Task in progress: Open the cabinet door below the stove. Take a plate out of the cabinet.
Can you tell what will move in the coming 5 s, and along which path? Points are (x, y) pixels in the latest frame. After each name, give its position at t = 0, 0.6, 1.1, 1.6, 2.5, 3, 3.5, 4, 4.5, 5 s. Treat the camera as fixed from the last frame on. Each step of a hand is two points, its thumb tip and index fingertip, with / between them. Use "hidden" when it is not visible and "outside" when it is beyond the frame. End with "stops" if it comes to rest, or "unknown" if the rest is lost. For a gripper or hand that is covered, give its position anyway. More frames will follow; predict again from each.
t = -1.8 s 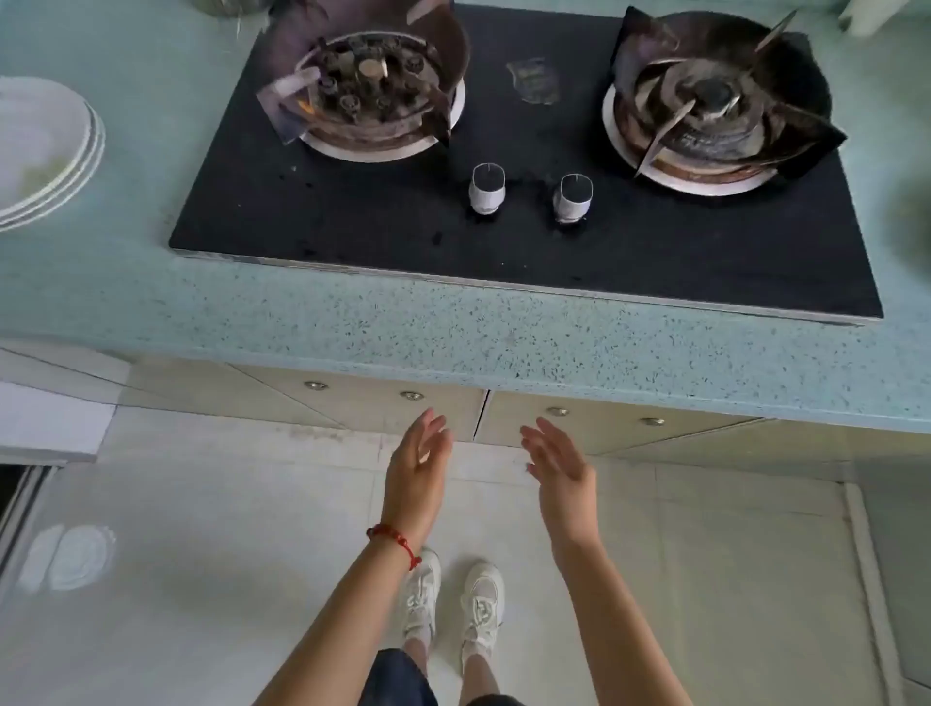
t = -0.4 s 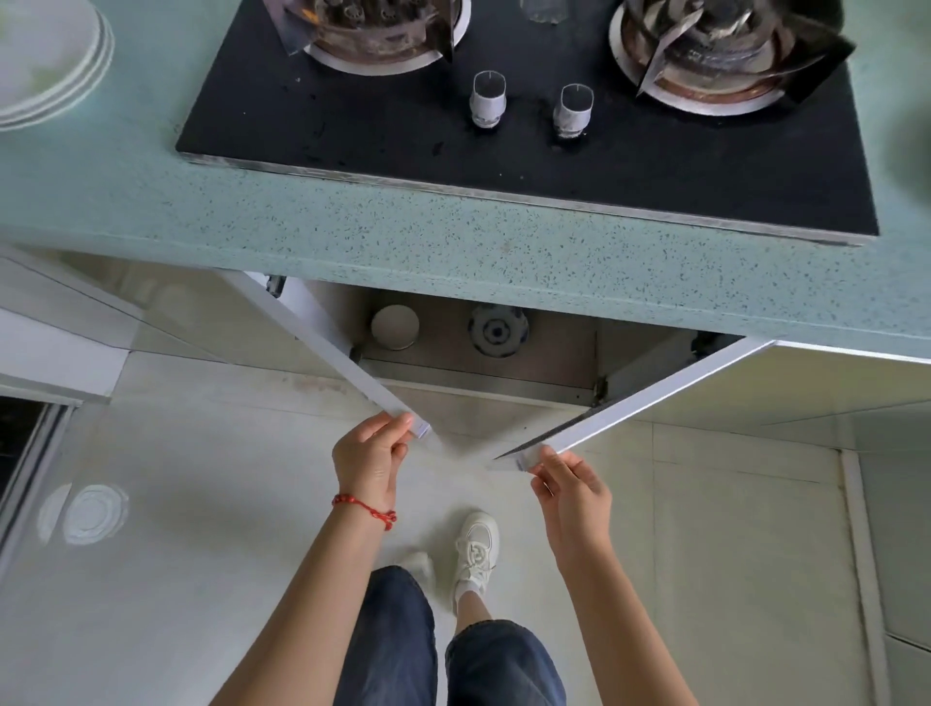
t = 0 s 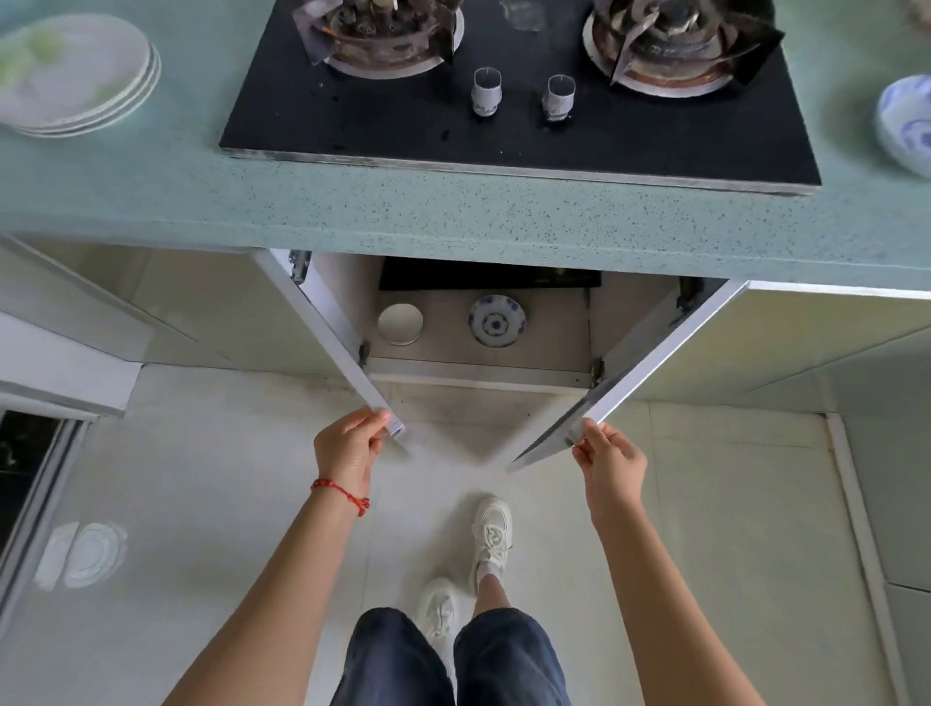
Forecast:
left-hinged cabinet door: (335, 352) (312, 390) (308, 393) (256, 383) stops
right-hinged cabinet door: (633, 378) (647, 429) (686, 454) (719, 424) stops
blue and white floral plate: (496, 320) (496, 320) (496, 320) (496, 320) (496, 320) (496, 320) (496, 320) (495, 325) (491, 334) (479, 369)
left hand: (389, 414)/(382, 418) (280, 468)/(277, 485) (268, 500)/(270, 500) (408, 561)/(392, 514) (440, 396)/(430, 368) (464, 380)/(455, 362) (465, 332)/(457, 317) (473, 325)/(469, 315) (464, 328)/(466, 326) (448, 369)/(449, 362)
right hand: (583, 420)/(585, 434) (670, 495)/(674, 500) (726, 547)/(734, 527) (620, 575)/(637, 541) (545, 390)/(556, 374) (536, 363)/(545, 350) (523, 335)/(530, 324) (520, 325)/(519, 321) (517, 334)/(514, 333) (510, 368)/(507, 362)

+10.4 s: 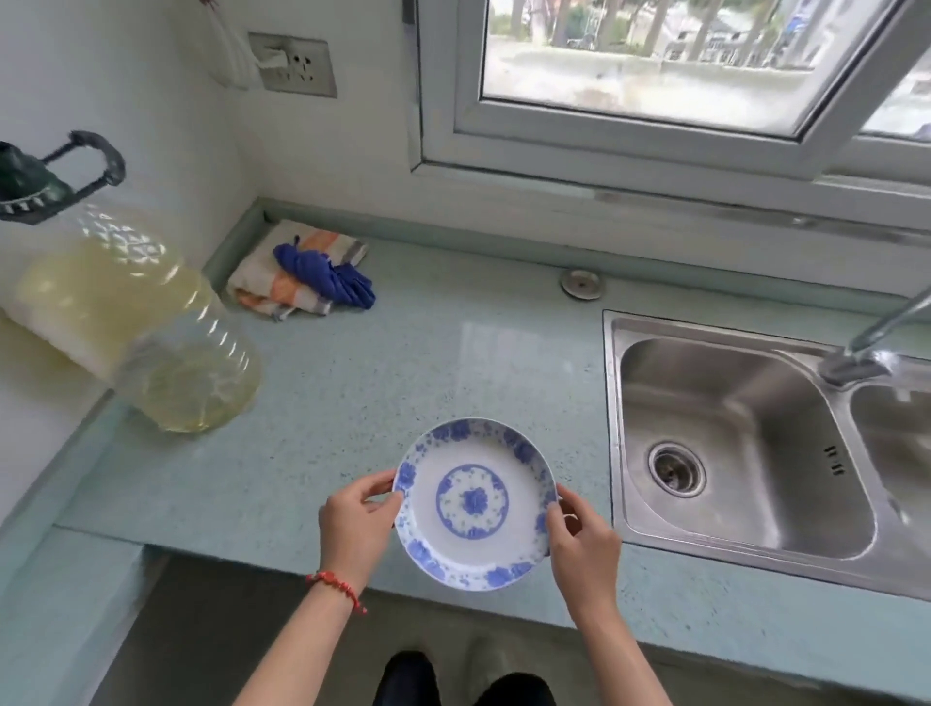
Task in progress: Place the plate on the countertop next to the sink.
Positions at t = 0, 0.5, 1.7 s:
blue and white floral plate: (474, 504) (486, 461) (482, 329)
left hand: (402, 489)/(398, 473) (426, 450)/(424, 436) (433, 325)/(428, 316)
right hand: (549, 503)/(547, 485) (548, 461)/(548, 446) (531, 326)/(531, 320)

